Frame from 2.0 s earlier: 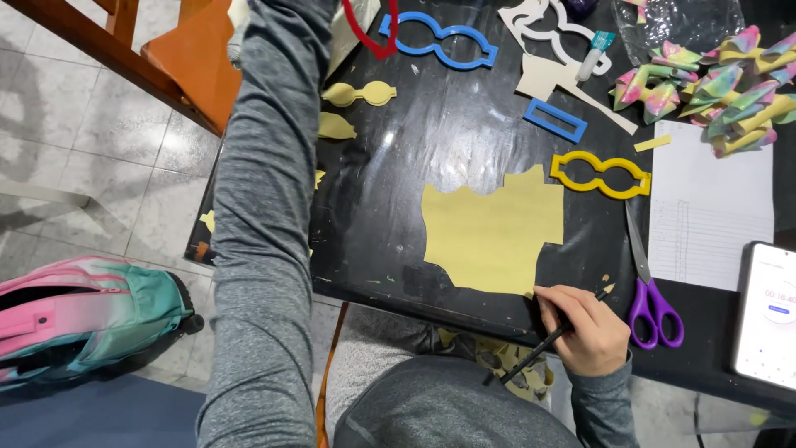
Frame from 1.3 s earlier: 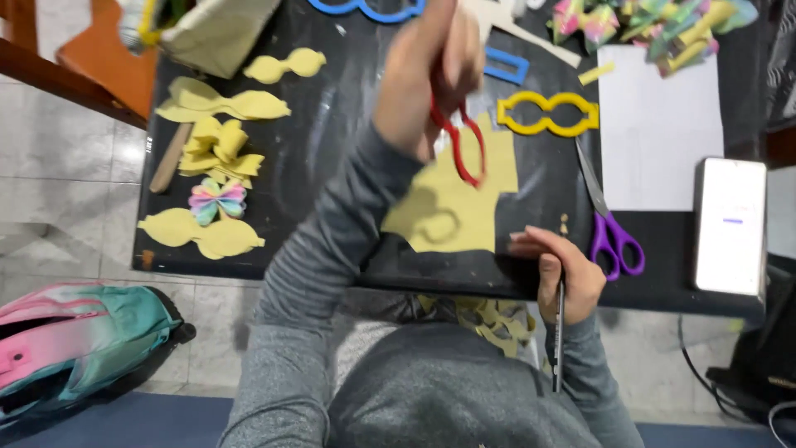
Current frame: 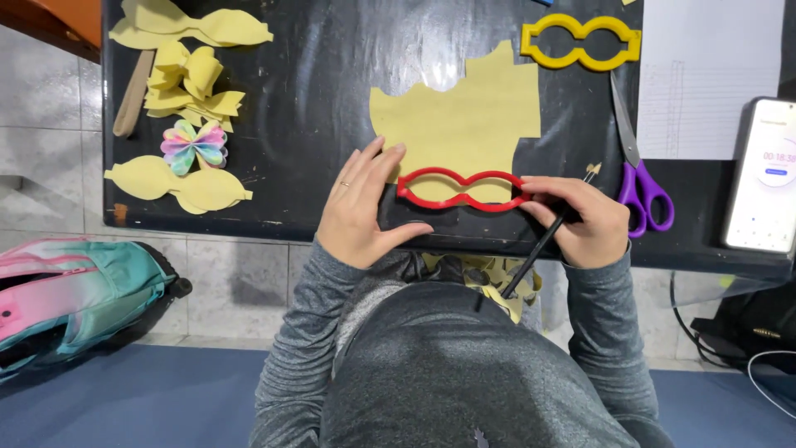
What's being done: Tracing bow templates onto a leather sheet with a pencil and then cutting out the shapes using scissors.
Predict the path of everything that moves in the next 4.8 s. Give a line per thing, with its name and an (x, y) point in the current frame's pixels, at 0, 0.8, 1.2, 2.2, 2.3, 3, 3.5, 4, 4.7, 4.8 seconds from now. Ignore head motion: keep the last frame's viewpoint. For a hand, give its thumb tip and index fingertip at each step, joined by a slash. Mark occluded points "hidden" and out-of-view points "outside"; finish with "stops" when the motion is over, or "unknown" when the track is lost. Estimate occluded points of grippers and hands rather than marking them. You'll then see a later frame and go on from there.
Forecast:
black pencil: (551, 231) (544, 229) (546, 229) (543, 227) (543, 226) (546, 229) (545, 228) (612, 225) (497, 189) (492, 188)
left hand: (434, 226)/(404, 152) (437, 205)/(423, 160) (435, 203)/(423, 161) (434, 200)/(421, 158) (434, 200)/(421, 158) (437, 199)/(425, 160) (442, 198)/(436, 162) (442, 199)/(437, 163) (440, 192)/(439, 170) (441, 192)/(440, 170)
right hand: (521, 200)/(524, 187) (516, 203)/(520, 180) (517, 203)/(521, 181) (514, 198)/(521, 178) (514, 198)/(521, 178) (516, 201)/(524, 182) (517, 202)/(523, 182) (593, 201)/(538, 188) (428, 179)/(443, 174) (426, 181)/(438, 176)

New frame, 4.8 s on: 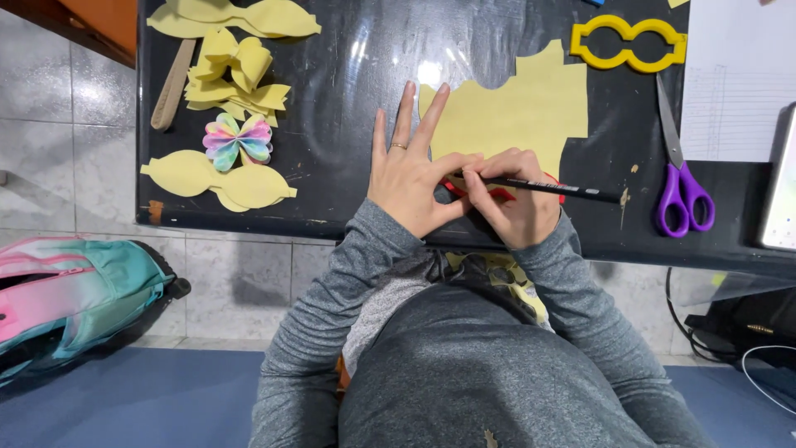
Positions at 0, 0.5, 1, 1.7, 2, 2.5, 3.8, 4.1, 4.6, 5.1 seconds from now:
black pencil: (540, 185) (538, 190) (553, 174) (601, 135) (605, 137) (543, 193) (582, 228) (603, 216) (642, 219) (649, 222)
right hand: (470, 176)/(483, 172) (467, 176)/(481, 175) (479, 173)/(497, 171) (521, 162)/(541, 163) (527, 163)/(547, 164) (476, 180)/(491, 178) (520, 183)/(529, 197) (531, 183)/(549, 189) (569, 179)/(586, 188) (582, 184)/(595, 196)

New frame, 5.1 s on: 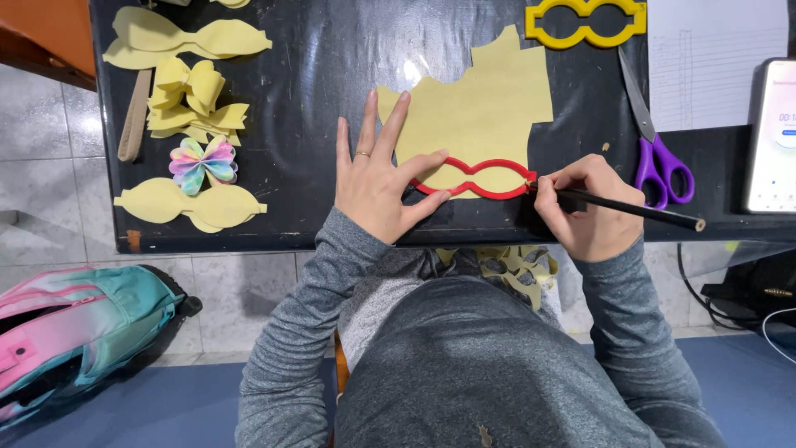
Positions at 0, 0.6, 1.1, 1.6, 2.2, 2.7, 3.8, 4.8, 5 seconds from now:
red bow template: (471, 178) (469, 177) (468, 178) (468, 179) (465, 180) (503, 138) (468, 176) (464, 171) (464, 169)
black pencil: (616, 205) (577, 188) (595, 163) (617, 133) (567, 207) (596, 197) (567, 203) stops
yellow leather sheet: (466, 119) (466, 119) (466, 119) (466, 119) (466, 119) (463, 125) (463, 141) stops
left hand: (452, 191)/(445, 163) (450, 191)/(444, 161) (450, 190)/(444, 161) (450, 190)/(443, 162) (445, 191)/(439, 161) (442, 203)/(415, 121) (448, 198)/(434, 148) stops
right hand: (546, 173)/(560, 184) (500, 176)/(521, 178) (511, 174)/(532, 174) (541, 160)/(562, 160) (536, 185)/(534, 160) (566, 162)/(577, 143) (527, 185)/(532, 168) (524, 179)/(528, 162) (524, 179)/(527, 161)

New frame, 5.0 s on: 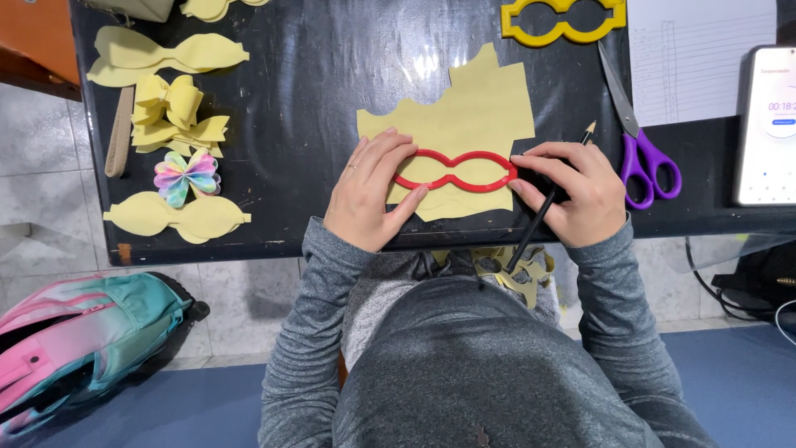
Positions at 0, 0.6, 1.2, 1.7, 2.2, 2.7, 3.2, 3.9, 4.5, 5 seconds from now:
black pencil: (551, 198) (551, 198) (551, 198) (550, 197) (549, 198) (579, 177) (489, 168) (481, 168) (522, 124) (543, 115)
right hand: (513, 177)/(515, 160) (513, 176)/(516, 160) (513, 176)/(518, 159) (512, 175)/(516, 159) (513, 177)/(516, 161) (509, 165)/(510, 158) (420, 170)/(438, 166) (415, 174)/(428, 170) (455, 160)/(475, 152) (475, 151)/(496, 145)

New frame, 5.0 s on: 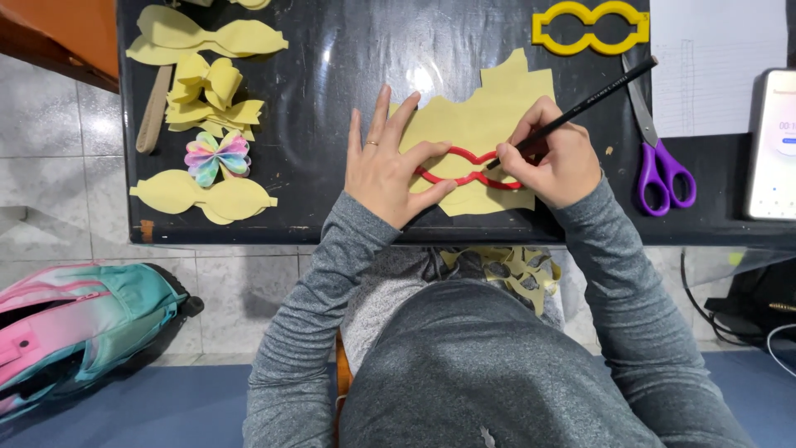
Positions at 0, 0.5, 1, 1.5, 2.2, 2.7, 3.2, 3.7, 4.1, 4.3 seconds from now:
black pencil: (570, 115) (517, 162) (519, 172) (552, 196) (601, 172) (627, 187) (604, 178) (586, 169) (615, 139) (625, 135)
right hand: (500, 147)/(521, 143) (448, 162)/(464, 159) (456, 159)/(468, 162) (486, 165)/(498, 177) (527, 151)/(546, 162) (553, 163)/(572, 178) (524, 164)/(544, 168) (507, 166)/(529, 168) (535, 160)/(558, 162) (545, 154)/(569, 157)

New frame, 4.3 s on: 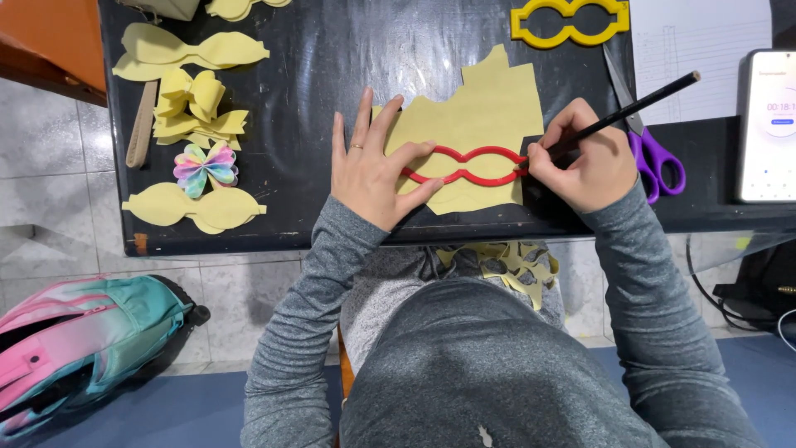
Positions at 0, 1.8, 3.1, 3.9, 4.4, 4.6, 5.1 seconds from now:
red bow template: (463, 165) outside outside hidden hidden hidden hidden
black pencil: (609, 121) (644, 44) (630, 131) (571, 190) (572, 183) stops
yellow leather sheet: (460, 134) (454, 144) (453, 161) (462, 151) stops
yellow bow template: (570, 20) (570, 20) (526, 108) (480, 166) (480, 157) stops
left hand: (444, 180)/(431, 148) (440, 229)/(429, 218) (448, 237)/(430, 219) (460, 185)/(437, 125) (454, 182)/(439, 127) (452, 177)/(439, 128) (450, 174)/(439, 128)
right hand: (531, 145)/(554, 147) outside (576, 125)/(595, 92) (525, 183)/(533, 157) (527, 176)/(536, 149) (526, 173)/(535, 147) (524, 170)/(530, 147)

